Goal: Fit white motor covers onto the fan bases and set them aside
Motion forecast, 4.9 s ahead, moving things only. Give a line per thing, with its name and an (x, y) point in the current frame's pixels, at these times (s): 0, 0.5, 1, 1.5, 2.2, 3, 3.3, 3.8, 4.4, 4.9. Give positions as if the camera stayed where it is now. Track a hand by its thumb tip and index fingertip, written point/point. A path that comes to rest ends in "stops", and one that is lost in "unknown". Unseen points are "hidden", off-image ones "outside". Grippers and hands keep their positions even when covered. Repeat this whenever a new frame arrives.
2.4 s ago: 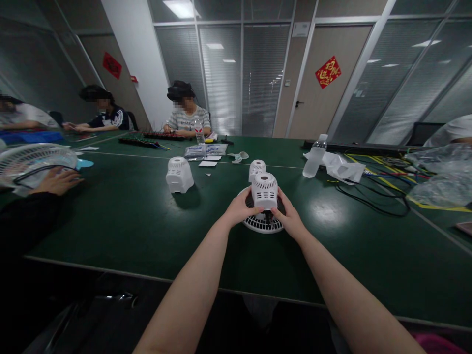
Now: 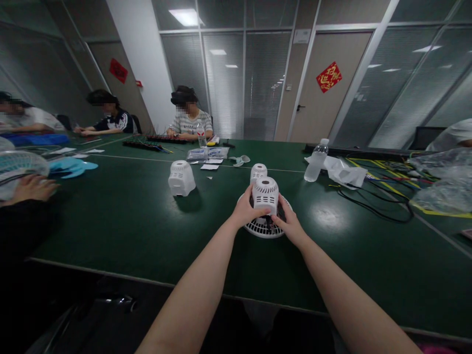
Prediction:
left hand: (269, 211)/(256, 182) (272, 209)/(256, 180) (274, 211)/(258, 180) (272, 216)/(258, 181) (271, 217)/(257, 181) (271, 219)/(259, 183) (271, 219)/(259, 182) (264, 216)/(257, 185) stops

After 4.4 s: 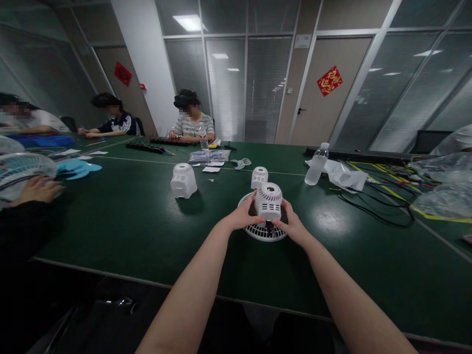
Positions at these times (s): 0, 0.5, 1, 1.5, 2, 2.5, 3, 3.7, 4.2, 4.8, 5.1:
white vented motor cover: (269, 201) (269, 201) (268, 204) (269, 205) (269, 203) (269, 202) (267, 201) (267, 201) (267, 201) (257, 199) (232, 197)
round white fan grille with motor: (265, 225) (266, 226) (267, 225) (266, 220) (265, 221) (265, 220) (264, 220) (264, 220) (264, 219) (263, 220) (246, 217)
left hand: (266, 221)/(259, 188) (266, 222)/(257, 191) (252, 203)/(250, 192) (275, 233)/(257, 206) (278, 235)/(257, 208) (278, 235)/(257, 207) (277, 229)/(256, 208) (277, 224)/(255, 206) (276, 222)/(254, 205) (265, 219)/(245, 205) (242, 218)/(219, 206)
right hand: (272, 219)/(279, 196) (272, 220)/(278, 198) (289, 209)/(286, 199) (287, 213)/(288, 206) (287, 213)/(288, 207) (288, 214)/(288, 208) (288, 214)/(287, 208) (288, 214)/(287, 209) (288, 214)/(287, 210) (296, 211)/(291, 208) (296, 211)/(291, 208)

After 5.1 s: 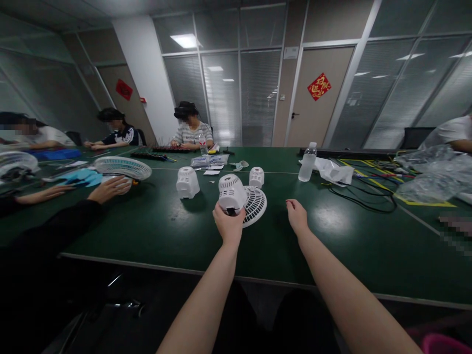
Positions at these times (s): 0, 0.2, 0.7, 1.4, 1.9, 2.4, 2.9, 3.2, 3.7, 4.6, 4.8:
white vented motor cover: (232, 192) (207, 197) (160, 200) (147, 206) (147, 205) (144, 201) (140, 176) (176, 156) (186, 170) stops
round white fan grille with motor: (244, 206) (221, 212) (175, 212) (168, 217) (168, 218) (169, 217) (173, 214) (173, 214) (173, 214) (173, 214) (165, 217)
left hand: (242, 208)/(221, 199) (216, 214)/(195, 205) (170, 217)/(145, 210) (163, 221)/(129, 217) (159, 217)/(130, 214) (156, 212)/(127, 209) (159, 188)/(129, 186) (188, 165)/(163, 167) (195, 180)/(176, 174) unknown

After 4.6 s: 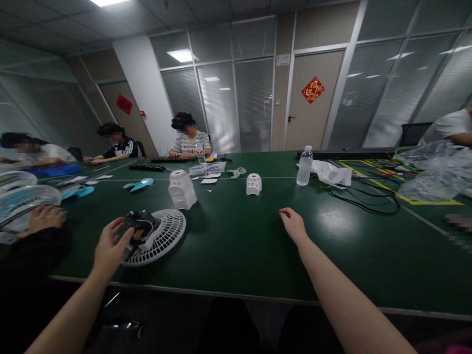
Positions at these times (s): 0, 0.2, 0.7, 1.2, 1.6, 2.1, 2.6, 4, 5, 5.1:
round white fan grille with motor: (150, 236) (151, 236) (153, 236) (162, 236) (214, 232) (255, 229) (259, 229) (261, 225) (257, 237) (257, 237)
white vented motor cover: (254, 184) (254, 184) (254, 184) (254, 184) (254, 184) (254, 184) (254, 184) (254, 183) (256, 208) (256, 208)
right hand: (281, 213)/(278, 212) (281, 213)/(278, 212) (281, 213)/(277, 212) (280, 213)/(277, 212) (278, 214)/(276, 212) (278, 211)/(275, 212) (278, 211)/(277, 209) (277, 211)/(275, 208) (281, 209)/(281, 198) (278, 213)/(281, 195)

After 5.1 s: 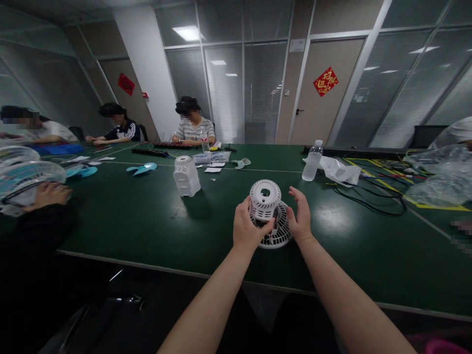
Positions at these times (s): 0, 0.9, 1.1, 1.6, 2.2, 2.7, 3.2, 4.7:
left hand: (270, 219)/(249, 196) (266, 225)/(257, 189) (265, 229)/(258, 188) (264, 228)/(258, 190) (264, 234)/(257, 188) (263, 231)/(255, 189) (261, 230)/(258, 191) (261, 223)/(258, 192)
right hand: (287, 206)/(291, 188) (266, 221)/(281, 188) (266, 221)/(281, 189) (264, 222)/(279, 188) (265, 220)/(283, 188) (264, 223)/(279, 188) stops

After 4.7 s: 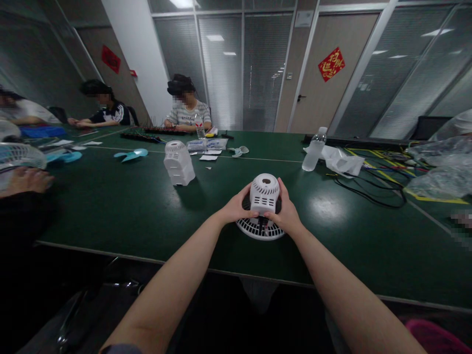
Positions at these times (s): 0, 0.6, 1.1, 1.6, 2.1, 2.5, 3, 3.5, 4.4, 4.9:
right hand: (261, 212)/(279, 177) (263, 213)/(280, 177) (265, 215)/(278, 178) (264, 216)/(278, 180) (263, 217)/(281, 179) (262, 218)/(278, 181) (262, 218)/(278, 180) (262, 219)/(277, 180) (266, 222)/(279, 183) (266, 220)/(278, 183)

